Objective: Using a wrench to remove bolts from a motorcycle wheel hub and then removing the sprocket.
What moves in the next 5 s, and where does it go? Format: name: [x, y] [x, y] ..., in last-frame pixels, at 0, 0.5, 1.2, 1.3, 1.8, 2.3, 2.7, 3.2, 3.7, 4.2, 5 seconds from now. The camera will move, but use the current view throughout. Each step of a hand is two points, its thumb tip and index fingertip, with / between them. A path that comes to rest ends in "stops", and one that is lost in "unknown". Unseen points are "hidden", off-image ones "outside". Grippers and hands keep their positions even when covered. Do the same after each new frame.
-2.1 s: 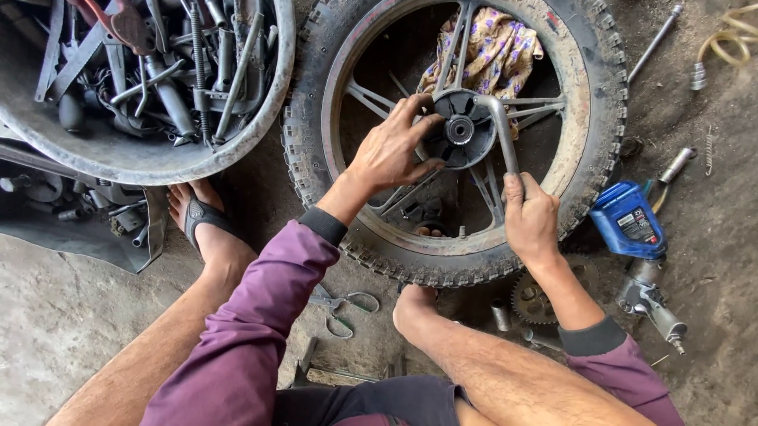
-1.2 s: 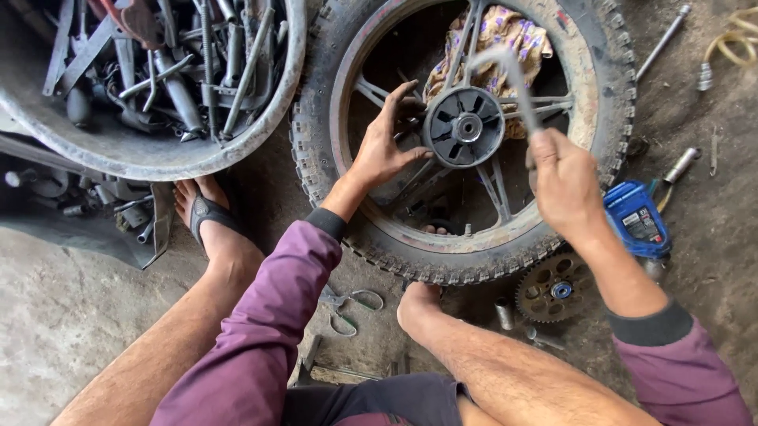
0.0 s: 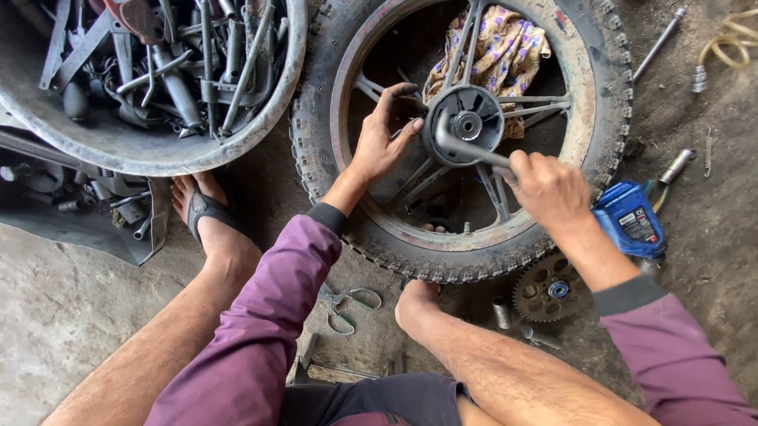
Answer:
L-shaped metal socket wrench: [483, 155] [484, 154] [600, 195] [610, 202] [584, 227] [591, 251] [543, 188] [540, 169] [550, 124] [519, 108] [527, 103]
black rubber damper block: hidden hidden hidden hidden hidden [260, 179] [458, 182] [504, 191] [517, 139] [499, 138] [502, 133]
left hand: [421, 121]/[412, 87] [420, 120]/[413, 87] [330, 282]/[346, 274] [347, 291]/[372, 276] [335, 238]/[349, 216] [272, 196]/[256, 176] [450, 188]/[442, 174] [500, 183]/[496, 157] [455, 170]/[438, 150] [492, 161]/[420, 117] [496, 141]/[417, 119]
right hand: [493, 176]/[518, 177] [504, 180]/[526, 184] [588, 225]/[573, 237] [594, 229]/[577, 243] [573, 249]/[556, 259] [562, 259]/[552, 277] [507, 211]/[505, 207] [514, 181]/[507, 174] [518, 137]/[524, 135] [506, 131]/[513, 118] [510, 128]/[516, 116]

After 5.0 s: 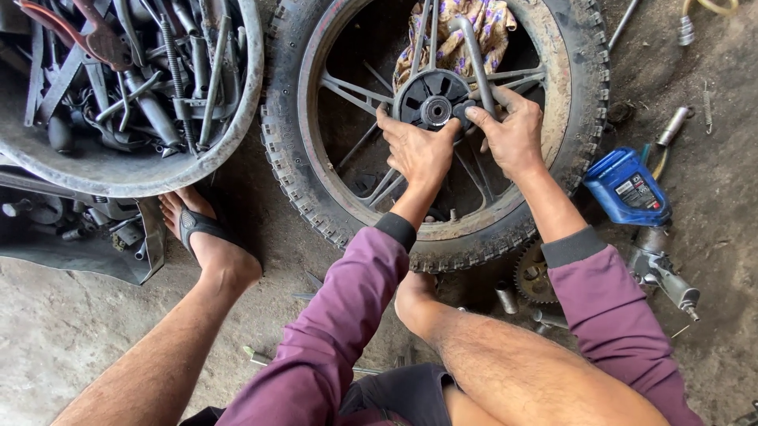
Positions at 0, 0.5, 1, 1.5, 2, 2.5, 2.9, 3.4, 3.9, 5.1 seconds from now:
L-shaped metal socket wrench: [482, 80] [491, 87] [491, 95] [488, 89] [489, 92] [481, 77] [465, 83] [495, 88] [511, 87] [487, 89]
left hand: [458, 123]/[378, 110] [459, 123]/[380, 110] [460, 122]/[379, 110] [458, 123]/[379, 110] [460, 124]/[381, 107] [430, 161]/[397, 133] [442, 139]/[420, 114] [460, 112]/[459, 107] [451, 117]/[406, 78] [453, 121]/[397, 82]
right hand: [468, 108]/[474, 95] [464, 108]/[488, 96] [456, 105]/[479, 106] [453, 104]/[473, 105] [466, 94]/[476, 111] [460, 111]/[479, 94] [463, 113]/[467, 92] [467, 109]/[487, 116] [507, 110]/[501, 115] [451, 107]/[481, 106]

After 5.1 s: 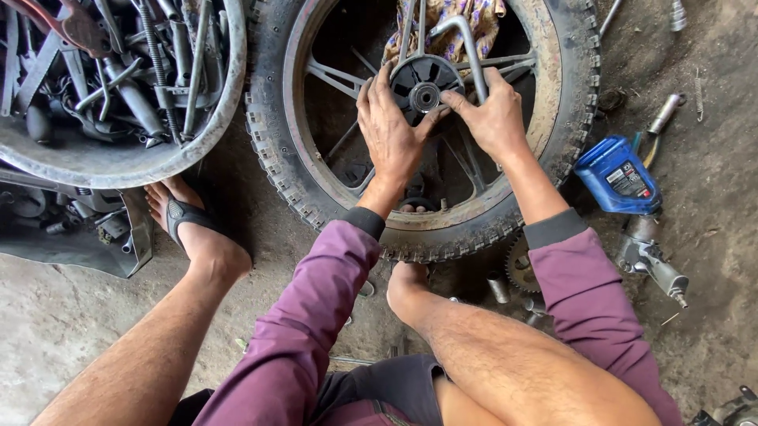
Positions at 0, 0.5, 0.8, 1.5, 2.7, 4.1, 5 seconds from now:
L-shaped metal socket wrench: [477, 73] [472, 74] [479, 74] [499, 127] [531, 136] [482, 166] [471, 143]
left hand: [443, 107]/[385, 66] [444, 119]/[411, 74] [429, 138]/[453, 113] [446, 129]/[447, 122] [387, 104]/[377, 84] [379, 105]/[376, 92] [383, 105]/[382, 94]
right hand: [441, 92]/[471, 91] [442, 89]/[465, 89] [444, 92]/[467, 93] [501, 156]/[512, 122] [511, 164]/[511, 140] [482, 181]/[487, 154] [473, 154]/[470, 136]

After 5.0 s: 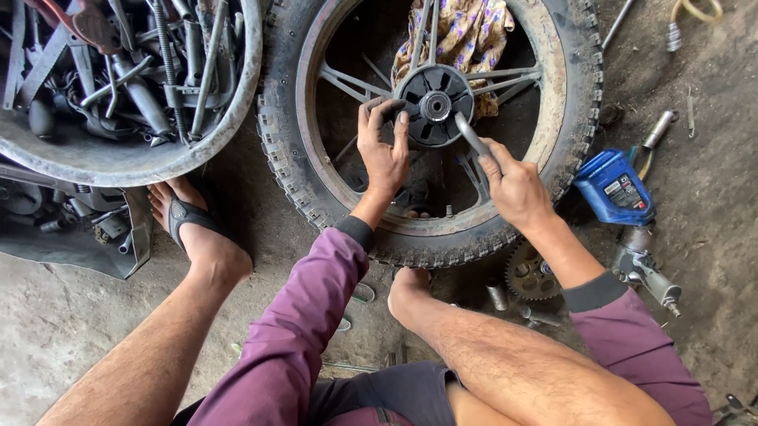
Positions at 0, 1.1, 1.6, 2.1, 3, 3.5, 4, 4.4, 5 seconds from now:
L-shaped metal socket wrench: [482, 150] [480, 144] [486, 154] [495, 145] [530, 146] [520, 285] [535, 335] stops
toothed sprocket with blue bearing: [538, 269] [538, 269] [538, 269] [538, 269] [538, 269] [538, 269] [538, 269] [558, 266] [555, 213]
left hand: [400, 110]/[398, 100] [397, 113]/[397, 103] [463, 105]/[448, 66] [463, 106]/[446, 71] [458, 101]/[441, 69] [372, 104]/[370, 101] [390, 166]/[388, 164] [389, 165]/[386, 161] [431, 172]/[440, 166]
right hand: [484, 162]/[481, 143] [466, 157]/[484, 162] [487, 155]/[499, 148] [483, 149]/[502, 153] [523, 134]/[514, 158] [486, 278]/[483, 285] [423, 277]/[417, 282] [414, 277]/[414, 280] [527, 207]/[515, 216]

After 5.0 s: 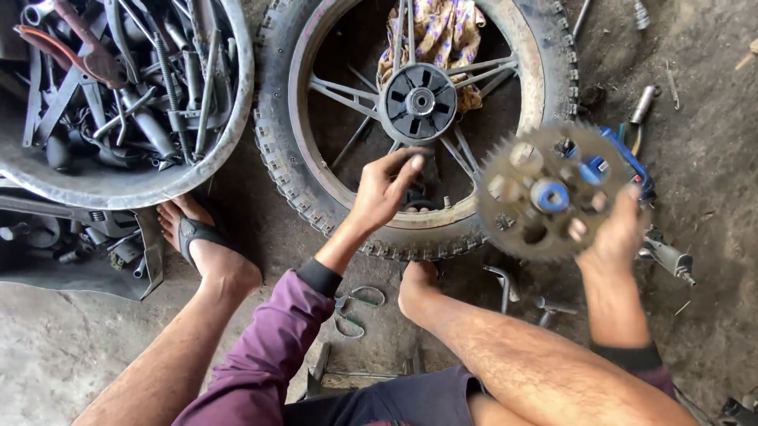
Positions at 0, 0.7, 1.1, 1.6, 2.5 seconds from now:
toothed sprocket with blue bearing: [551, 194] [444, 101] [432, 96] stops
left hand: [419, 156]/[428, 151] [385, 96]/[389, 94] [377, 96]/[383, 104] [376, 100]/[380, 100] [375, 108]/[374, 107]
right hand: [519, 184]/[509, 196] [514, 77]/[495, 104] [487, 63]/[478, 89] [478, 64]/[471, 73] [472, 61]/[468, 65]

